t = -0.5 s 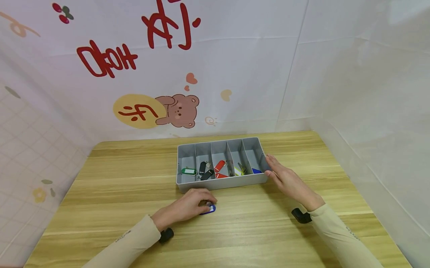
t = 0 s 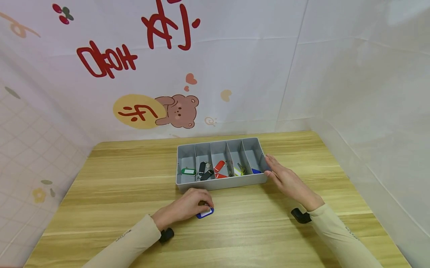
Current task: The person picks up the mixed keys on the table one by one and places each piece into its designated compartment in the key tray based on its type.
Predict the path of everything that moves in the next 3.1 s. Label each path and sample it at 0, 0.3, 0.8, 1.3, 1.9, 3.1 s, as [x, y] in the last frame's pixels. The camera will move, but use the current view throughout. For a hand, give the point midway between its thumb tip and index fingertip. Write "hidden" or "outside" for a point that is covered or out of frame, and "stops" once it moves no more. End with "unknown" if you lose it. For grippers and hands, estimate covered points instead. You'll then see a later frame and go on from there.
key with blue tag: [206, 213] [205, 213] [217, 211] [231, 201] [250, 179] [260, 163]
left hand: [212, 211] [212, 210] [221, 205] [233, 195] [251, 171] [261, 154]

